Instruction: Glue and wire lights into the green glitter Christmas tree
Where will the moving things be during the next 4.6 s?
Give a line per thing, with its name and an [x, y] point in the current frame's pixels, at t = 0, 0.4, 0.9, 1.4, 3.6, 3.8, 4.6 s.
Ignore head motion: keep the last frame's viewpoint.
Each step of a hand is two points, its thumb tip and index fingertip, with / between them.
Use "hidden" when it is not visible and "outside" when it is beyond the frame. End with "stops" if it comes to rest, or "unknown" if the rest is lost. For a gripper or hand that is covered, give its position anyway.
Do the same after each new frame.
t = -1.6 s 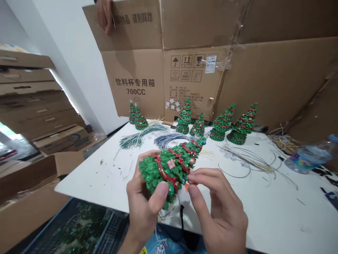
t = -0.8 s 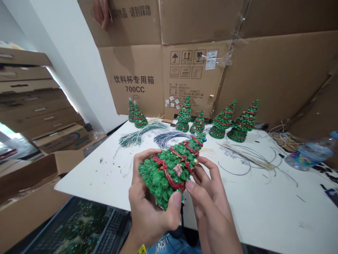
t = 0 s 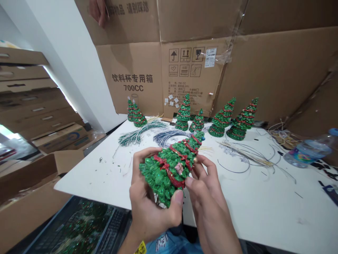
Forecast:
green glitter Christmas tree: [169, 168] [162, 162] [147, 160] [135, 160] [141, 160] [141, 160] [136, 163]
white hot glue gun: [181, 189] [181, 189] [178, 178] [203, 169] hidden [204, 193] [207, 190]
left hand: [176, 183]/[176, 171] [166, 172]/[165, 161] [144, 163]/[140, 153] [134, 165]/[130, 153] [149, 169]/[146, 167] [147, 169]/[144, 166] [137, 172]/[136, 159]
right hand: [185, 174]/[196, 158] [202, 164]/[200, 164] [173, 188]/[182, 186] [200, 173]/[198, 172] unknown

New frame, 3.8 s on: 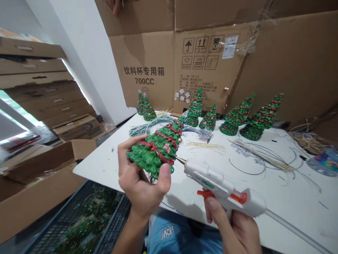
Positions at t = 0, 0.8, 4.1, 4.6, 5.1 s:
green glitter Christmas tree: [157, 150] [153, 152] [154, 151] [165, 156] hidden
white hot glue gun: [222, 189] [226, 187] [198, 172] [195, 174] [195, 174]
left hand: [163, 159]/[160, 156] [154, 161]/[152, 148] [133, 152]/[144, 166] [150, 160]/[154, 147] unknown
right hand: [209, 191]/[213, 218] [212, 195]/[203, 197] [201, 181]/[202, 174] [204, 181]/[199, 172] [199, 179]/[189, 176]

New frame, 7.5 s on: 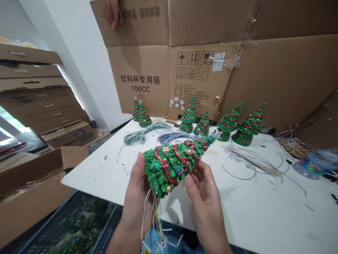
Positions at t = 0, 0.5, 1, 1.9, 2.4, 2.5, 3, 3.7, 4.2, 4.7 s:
green glitter Christmas tree: [172, 164] [183, 161] [189, 159] [171, 146] [138, 139] [136, 137] [149, 143] [159, 144] [160, 148] [156, 149]
yellow and white light wire: hidden hidden hidden hidden hidden hidden [244, 156] [241, 149] [230, 138] [240, 139]
left hand: [146, 152]/[162, 147] [163, 152]/[175, 147] [175, 155]/[182, 158] [157, 145]/[159, 142] [120, 143]/[127, 136] [118, 143]/[124, 136] [134, 145]/[140, 140] [143, 146]/[148, 141] [148, 146]/[151, 141] [154, 156]/[149, 148]
right hand: [186, 174]/[188, 158] [198, 172]/[200, 163] [195, 172]/[205, 164] [189, 189]/[191, 157] [216, 150]/[215, 153] [213, 149]/[214, 147] [211, 157]/[212, 152] [219, 147]/[220, 144] [235, 140]/[230, 139] [231, 140]/[228, 140]

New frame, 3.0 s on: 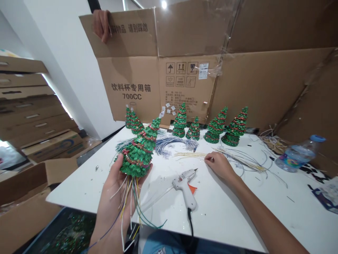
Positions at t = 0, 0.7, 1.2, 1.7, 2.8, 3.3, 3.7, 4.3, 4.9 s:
green glitter Christmas tree: [140, 151] [150, 152] [151, 155] [146, 157] [161, 160] [165, 161] [168, 164] stops
yellow and white light wire: [232, 157] [229, 151] [219, 140] [226, 141] [201, 161] [212, 171] [220, 187] [214, 203] [210, 204]
left hand: [126, 154]/[131, 150] [135, 155]/[140, 149] [139, 154]/[142, 149] [144, 164]/[140, 156] [148, 157]/[151, 152] [156, 159]/[157, 155] [164, 166]/[163, 160] [166, 169]/[166, 162] [166, 170]/[166, 168]
right hand: [203, 160]/[204, 155] [210, 150]/[211, 146] [223, 142]/[219, 141] [219, 143]/[216, 143] [191, 162]/[187, 164] [186, 168]/[182, 166] [180, 169]/[180, 169] [180, 173]/[178, 175] [175, 173]/[178, 175]

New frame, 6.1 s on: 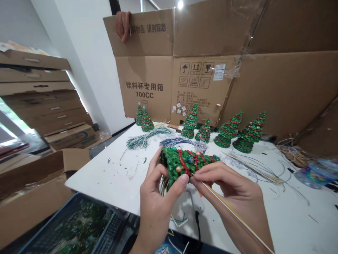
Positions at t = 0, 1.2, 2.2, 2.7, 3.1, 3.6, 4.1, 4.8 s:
green glitter Christmas tree: [185, 164] [183, 164] [182, 163] [193, 166] [193, 168] [190, 172] [189, 176] [197, 174]
yellow and white light wire: [235, 214] [233, 206] [229, 202] [221, 179] [235, 197] [251, 198] [248, 203] [245, 202]
left hand: [185, 172]/[177, 182] [184, 174]/[172, 187] [179, 171]/[171, 182] [173, 165]/[179, 158] unknown
right hand: [194, 180]/[196, 185] [195, 177]/[196, 175] [190, 176]/[201, 179] [203, 166]/[205, 159] [207, 166]/[205, 166] [205, 171]/[204, 169] [203, 173]/[203, 168] [211, 172]/[207, 167]

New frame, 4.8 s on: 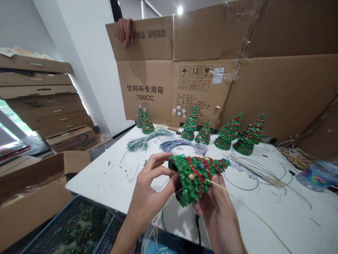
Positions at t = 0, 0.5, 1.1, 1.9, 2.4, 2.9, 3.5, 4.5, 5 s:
green glitter Christmas tree: [195, 176] [207, 169] [187, 181] [186, 183] [189, 182] stops
left hand: [177, 174]/[179, 182] [155, 163]/[155, 163] [185, 181]/[190, 187] [186, 186]/[192, 186] [182, 205]/[194, 188] [189, 217]/[192, 196] [191, 218]/[194, 190] [194, 215]/[196, 190] [193, 212]/[196, 193]
right hand: [209, 174]/[206, 169] [224, 169]/[214, 161] [202, 173]/[196, 163] [195, 177]/[196, 167] [198, 176]/[196, 163] [197, 177]/[192, 168] [197, 178]/[195, 164] [199, 176]/[193, 164] [199, 177]/[194, 167]

